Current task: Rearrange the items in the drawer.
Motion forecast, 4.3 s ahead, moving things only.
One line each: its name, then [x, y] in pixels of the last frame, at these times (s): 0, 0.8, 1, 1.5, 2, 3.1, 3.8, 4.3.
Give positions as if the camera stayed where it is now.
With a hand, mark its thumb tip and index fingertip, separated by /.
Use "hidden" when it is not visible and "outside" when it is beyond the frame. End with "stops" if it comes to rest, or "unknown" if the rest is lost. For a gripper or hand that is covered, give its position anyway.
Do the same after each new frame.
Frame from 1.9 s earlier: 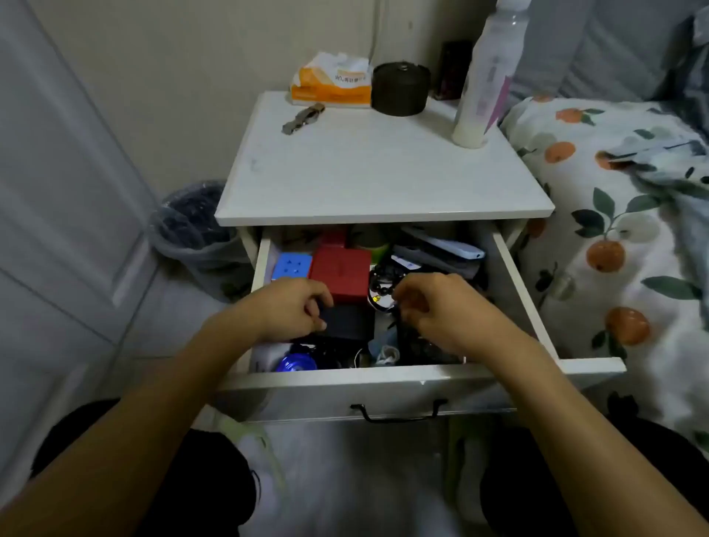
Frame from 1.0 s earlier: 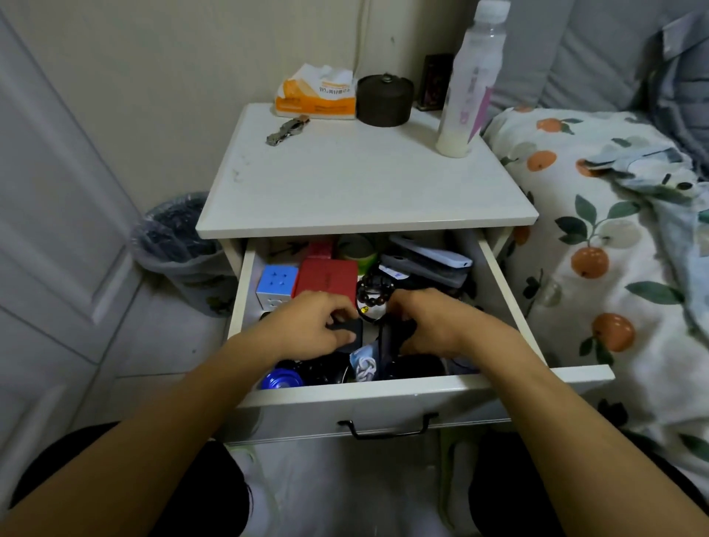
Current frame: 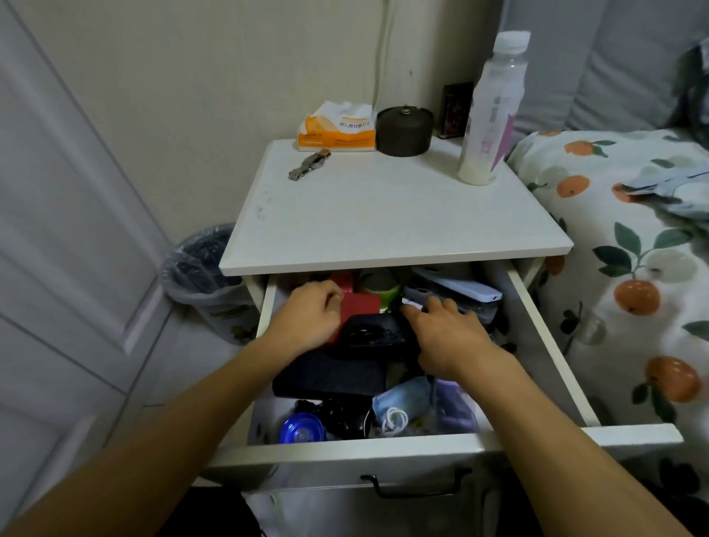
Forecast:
black phone case: [377, 332] [424, 333] [435, 331] [416, 334] [418, 335] [364, 302] [339, 305] [348, 298]
red square box: [358, 308] [358, 308] [358, 351] [443, 418] stops
pink cube: [342, 281] [345, 292] [346, 289] [365, 411] [361, 421] stops
green tape roll: [379, 287] [379, 287] [379, 287] [379, 287] [381, 295] [349, 341] stops
left hand: [336, 297]/[342, 299] [370, 302]/[351, 294] [361, 285]/[362, 288] [395, 340]/[389, 350] [375, 325]/[379, 293] [329, 374]/[355, 369] [316, 319]/[324, 311] [322, 318]/[337, 306]
right hand: [423, 351]/[404, 303] [470, 361]/[448, 311] [482, 355]/[456, 308] [458, 358]/[434, 320] [455, 357]/[454, 326] [398, 324]/[390, 302] [332, 318]/[352, 294] [376, 332]/[384, 316]

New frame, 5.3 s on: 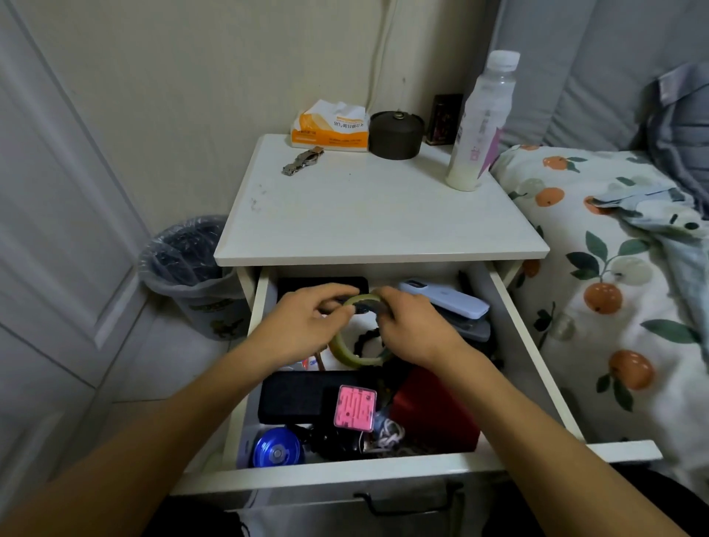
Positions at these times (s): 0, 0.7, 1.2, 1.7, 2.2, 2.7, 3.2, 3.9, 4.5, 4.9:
red square box: [432, 412] [432, 412] [438, 396] [434, 412] [440, 414] stops
green tape roll: [361, 331] [450, 343] [497, 424] stops
light blue phone case: [445, 298] [445, 298] [445, 298] [437, 294] [407, 313] [388, 310] [367, 315] [363, 293] [353, 287] [342, 288]
clear phone case: hidden hidden hidden hidden [424, 323] [396, 306] [371, 294] [422, 303] [405, 307] [392, 308]
left hand: [351, 302]/[363, 289] [428, 311]/[423, 330] [452, 408]/[448, 348] [426, 381]/[425, 381] [382, 338]/[381, 291] [349, 304]/[352, 300] [331, 306]/[318, 283] [319, 309]/[330, 313] [311, 311]/[324, 318] [326, 314]/[339, 288]
right hand: [378, 310]/[369, 303] [474, 331]/[455, 309] [483, 341]/[486, 350] [449, 326]/[449, 290] [440, 327]/[424, 312] [395, 320]/[403, 283] [408, 297]/[402, 301] [447, 310]/[439, 308] [436, 311]/[423, 305] [423, 306]/[411, 300]

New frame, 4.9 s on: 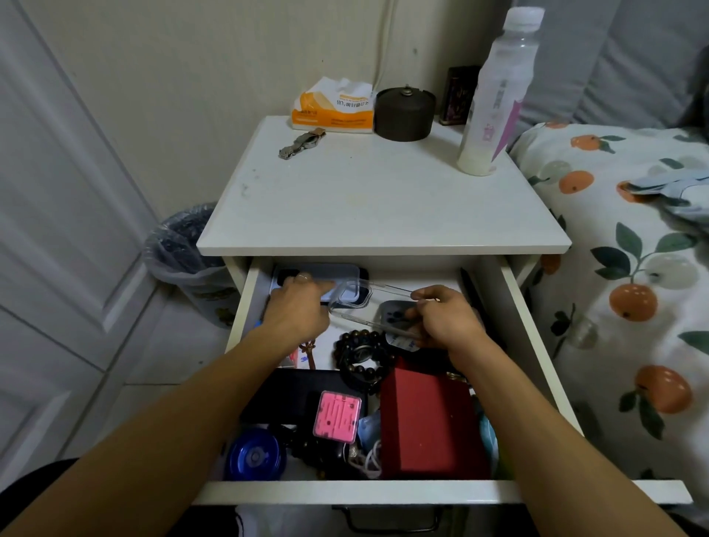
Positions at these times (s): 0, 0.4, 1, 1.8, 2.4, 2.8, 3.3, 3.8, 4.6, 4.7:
clear phone case: [374, 307] [384, 302] [317, 280] [312, 280] [301, 279] [301, 279] hidden hidden hidden hidden
gray phone case: [401, 318] [401, 318] [434, 320] [434, 321] [410, 298] [393, 281] [374, 286] [338, 279] [320, 280] [311, 274]
round black mount with white sticker: [403, 341] [403, 341] [403, 341] [403, 341] [403, 341] [403, 341] [403, 341] [403, 341] [374, 320] [370, 312]
left hand: [319, 307]/[335, 280] [371, 319]/[394, 312] [307, 300]/[336, 291] [298, 300]/[313, 306] [382, 319]/[395, 281] [358, 282]/[362, 274] [336, 291]/[324, 279] [323, 293]/[330, 294] [305, 290]/[317, 280] [334, 286]/[349, 285]
right hand: [423, 302]/[411, 295] [411, 295]/[405, 298] [399, 306]/[394, 306] [392, 316]/[388, 311] [449, 310]/[436, 300] [429, 285]/[424, 266] [430, 279]/[425, 282] [395, 286]/[398, 298] [393, 299]/[378, 290] [392, 291]/[377, 281]

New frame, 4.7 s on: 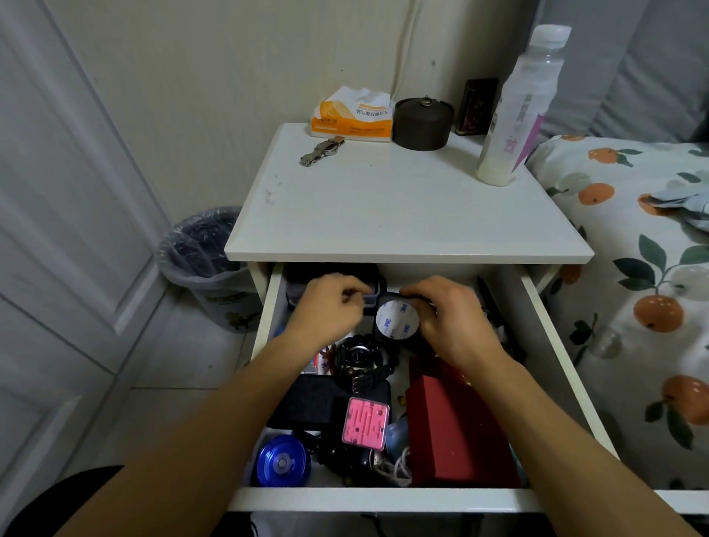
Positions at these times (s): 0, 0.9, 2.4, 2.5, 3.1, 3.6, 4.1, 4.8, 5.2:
round black mount with white sticker: [397, 319] [351, 307] [336, 282] [322, 276] [314, 274] stops
black phone case with ring: hidden [378, 308] [367, 287] [353, 280] [346, 282] [345, 282] [338, 280] stops
left hand: [358, 293]/[371, 292] [360, 319]/[343, 306] [342, 302]/[360, 293] [327, 298]/[349, 282] [317, 300]/[341, 281] [314, 297]/[336, 280] [372, 344]/[381, 332] [310, 384]/[330, 379] [309, 391]/[323, 370]
right hand: [417, 299]/[401, 289] [415, 300]/[412, 301] [405, 346]/[405, 297] [405, 348]/[401, 306] [387, 346]/[397, 313] [392, 346]/[395, 313] [417, 352]/[415, 352] [397, 384]/[382, 358] [358, 377]/[359, 360]

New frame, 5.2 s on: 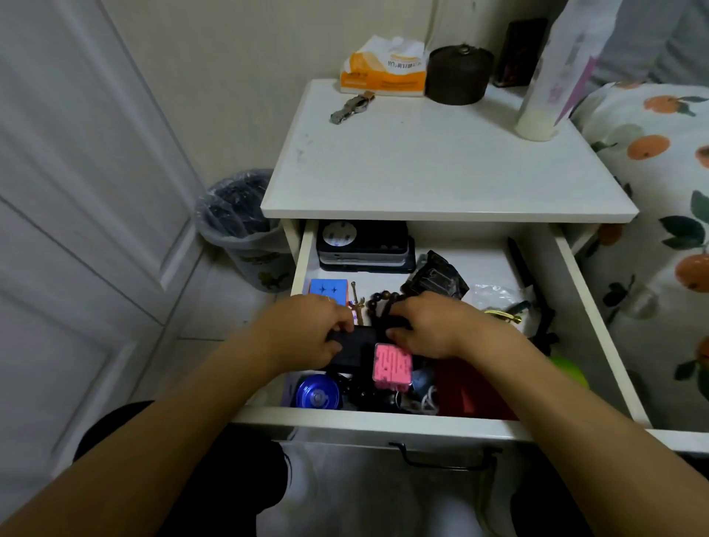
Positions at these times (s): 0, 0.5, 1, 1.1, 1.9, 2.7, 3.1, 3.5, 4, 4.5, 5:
dark bead bracelets: [385, 309] [426, 320] [427, 320] [428, 320] hidden hidden hidden hidden hidden [447, 313] [449, 314]
black glasses case: [349, 349] [370, 351] [374, 346] [375, 345] [298, 277] [304, 274] [321, 273] [365, 289] [368, 288] stops
blue-topped Rubik's cube: [329, 293] [329, 293] [329, 293] [329, 293] [336, 293] [384, 354] [407, 354] [407, 354] [407, 354] [410, 348] [376, 322]
left hand: [340, 340]/[353, 322] [359, 379]/[375, 331] [355, 367]/[376, 319] [359, 369]/[371, 321] [291, 260]/[313, 282] [313, 270]/[310, 256] [327, 288]/[321, 252] [359, 306]/[366, 272] [372, 295]/[410, 273] [410, 331]/[429, 310] [370, 345]/[380, 305]
right hand: [386, 329]/[386, 315] [431, 337]/[427, 332] [437, 341]/[428, 335] [439, 341]/[428, 334] [339, 315]/[331, 265] [329, 329]/[339, 317] [363, 319]/[382, 338] [408, 317]/[421, 326] [416, 312]/[413, 305] [475, 304]/[456, 294] [461, 298]/[453, 285]

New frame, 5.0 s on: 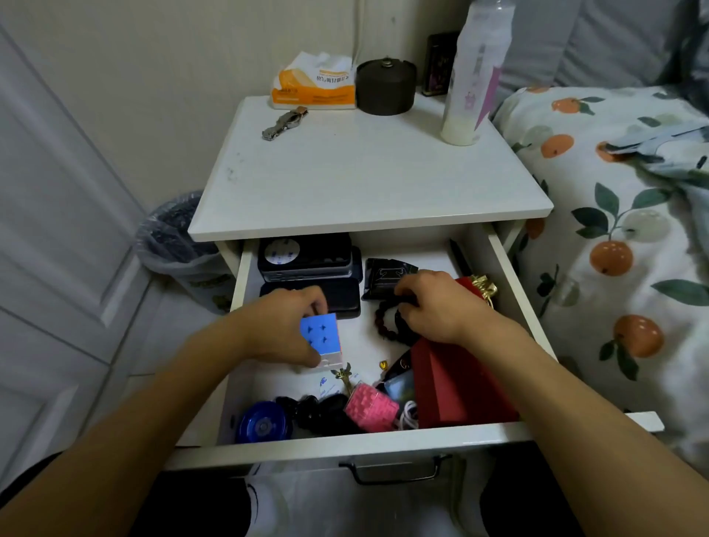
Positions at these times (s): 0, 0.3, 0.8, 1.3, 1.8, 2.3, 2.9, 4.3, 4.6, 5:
red square box: [460, 386] [460, 386] [460, 386] [473, 383] [450, 293] [403, 271] [398, 258] [395, 262] [392, 258] [398, 260]
black plastic packet: [389, 278] [384, 272] [386, 279] [407, 295] [385, 339] [388, 321] [388, 321] [388, 321] [388, 321] hidden
dark bead bracelets: [395, 320] [380, 361] stops
blue-topped Rubik's cube: [320, 338] [301, 351] [302, 369] stops
red pouch with gold top: [474, 289] [474, 289] [474, 289] [474, 289] [474, 289] [474, 289] [447, 308] [407, 330] [395, 314] [403, 323]
left hand: [315, 363]/[323, 319] [304, 371]/[319, 321] [367, 319]/[374, 299] [387, 308]/[409, 283] [376, 368]/[405, 338] [392, 278]/[377, 279] [379, 286]/[422, 250] [388, 312]/[412, 315] [382, 282]/[394, 272] [387, 289]/[394, 258]
right hand: [403, 304]/[396, 292] [381, 301]/[379, 269] [408, 303]/[405, 299] [447, 379]/[441, 345] [466, 258]/[465, 276] [437, 277]/[428, 287] [450, 318]/[439, 300] [420, 274]/[421, 270] [409, 267]/[411, 264] [419, 263]/[421, 259]

